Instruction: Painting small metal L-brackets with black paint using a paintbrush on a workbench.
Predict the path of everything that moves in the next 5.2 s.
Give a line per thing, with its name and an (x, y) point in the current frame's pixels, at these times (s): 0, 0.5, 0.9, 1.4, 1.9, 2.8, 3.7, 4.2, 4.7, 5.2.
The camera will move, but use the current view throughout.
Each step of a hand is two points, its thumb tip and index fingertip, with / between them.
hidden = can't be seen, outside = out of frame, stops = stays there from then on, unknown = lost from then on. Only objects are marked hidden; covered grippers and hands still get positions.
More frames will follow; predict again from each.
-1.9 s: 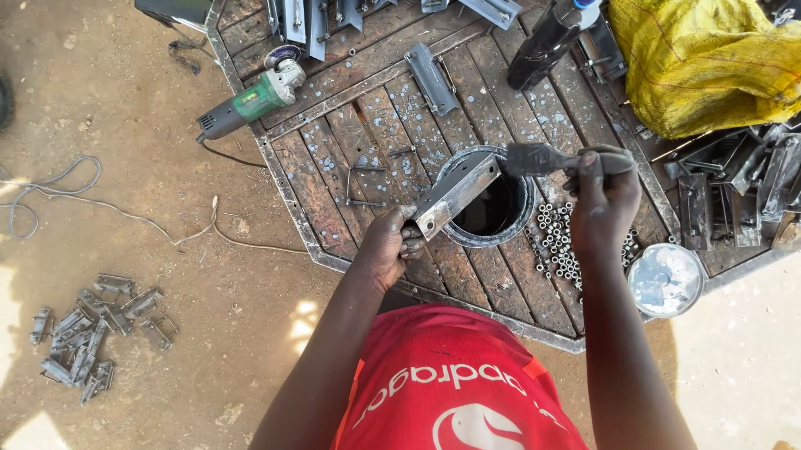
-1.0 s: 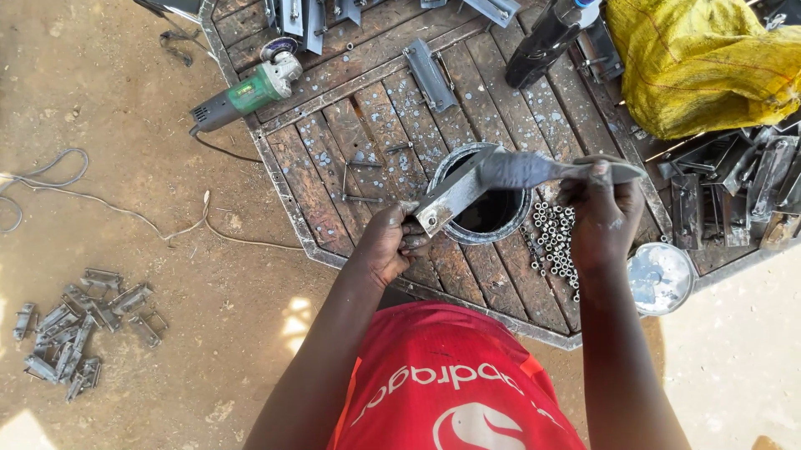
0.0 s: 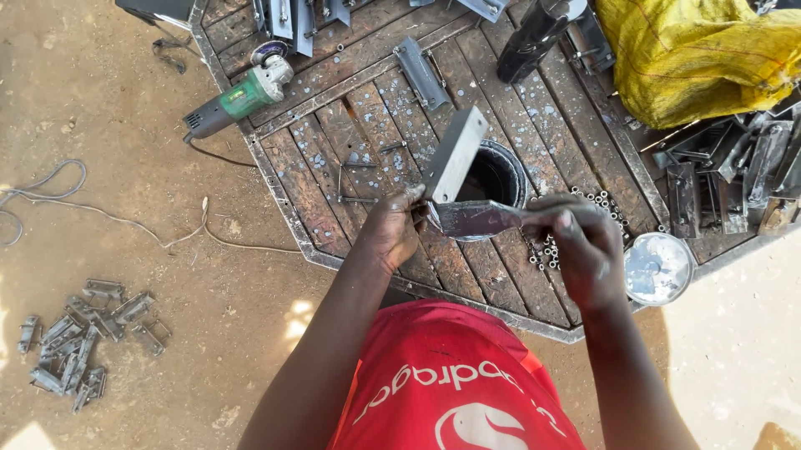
metal L-bracket with holes: (456, 155) (467, 162) (470, 163) (482, 181) (465, 176) (473, 187) (476, 201) (487, 194) (471, 174) (467, 164)
paintbrush: (513, 217) (518, 206) (526, 209) (609, 146) (590, 164) (612, 143) (524, 198) (516, 208) (480, 221) (596, 153)
left hand: (422, 187)/(422, 193) (428, 196)/(434, 199) (424, 191)/(429, 197) (436, 204)/(440, 204) (432, 208)/(427, 188) (428, 198)/(432, 211) (466, 199)/(462, 193) (481, 191)/(479, 189) (461, 185)/(465, 206) (432, 182)/(451, 202)
right hand: (560, 216)/(526, 223) (548, 201)/(524, 211) (552, 203)/(532, 212) (647, 138)/(626, 144) (635, 156)/(610, 160) (647, 141)/(632, 145) (511, 203)/(502, 181) (491, 197)/(500, 195) (477, 209)/(478, 205) (655, 148)/(607, 152)

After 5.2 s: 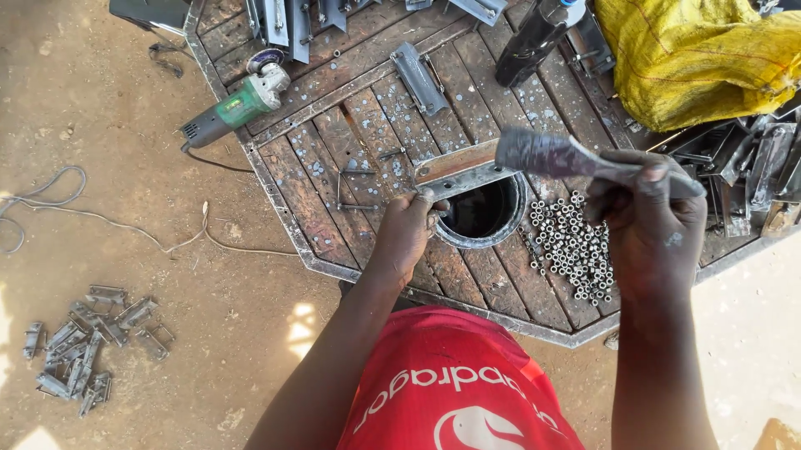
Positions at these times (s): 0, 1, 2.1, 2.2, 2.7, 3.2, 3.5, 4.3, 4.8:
metal L-bracket with holes: (464, 171) (460, 165) (458, 151) (455, 152) (472, 165) (475, 165) (468, 173) (482, 184) (469, 173)
paintbrush: (593, 165) (503, 180) (596, 149) (582, 163) (562, 148) (526, 187) (621, 160) (568, 168) (573, 165)
left hand: (429, 191)/(448, 209) (418, 191)/(430, 208) (418, 182)/(431, 200) (425, 180)/(438, 200) (430, 184)/(442, 201) (429, 190)/(443, 199) (422, 198)/(430, 215) (433, 198)/(439, 208) (425, 195)/(426, 213)
right hand: (653, 162)/(605, 163) (515, 190)/(511, 177) (626, 154)/(610, 150) (626, 152)/(593, 167) (590, 128)/(572, 147) (546, 183)/(535, 185) (654, 147)/(636, 163) (605, 174)/(582, 164) (594, 167)/(591, 165)

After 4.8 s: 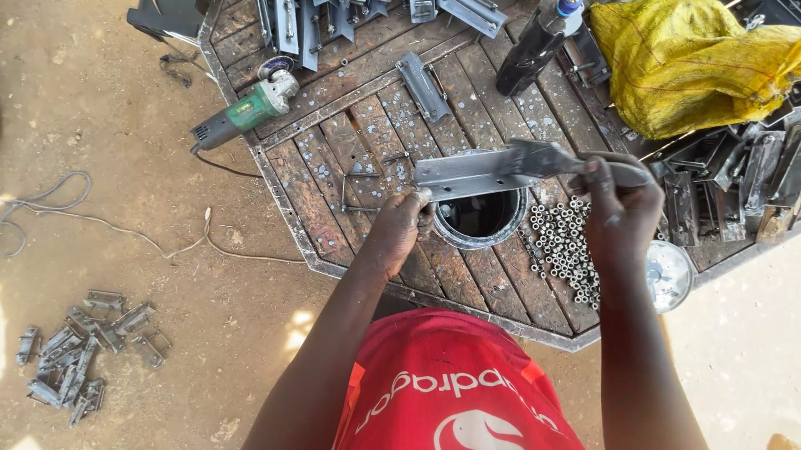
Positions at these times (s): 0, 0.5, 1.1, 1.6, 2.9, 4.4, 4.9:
metal L-bracket with holes: (472, 174) (472, 175) (479, 185) (472, 186) (443, 177) (428, 216) (445, 215)
paintbrush: (572, 165) (524, 173) (528, 176) (627, 168) (523, 213) (510, 174) (485, 169)
left hand: (429, 194)/(429, 212) (428, 194)/(433, 205) (431, 199)/(444, 216) (417, 205)/(412, 212) (409, 194)/(423, 210) (386, 216)/(394, 219) (396, 208)/(406, 218)
right hand: (592, 167)/(589, 165) (540, 170)/(530, 169) (561, 151)/(541, 180) (671, 153)/(655, 176) (471, 222)/(471, 206) (553, 137)/(517, 163) (509, 137)/(490, 161)

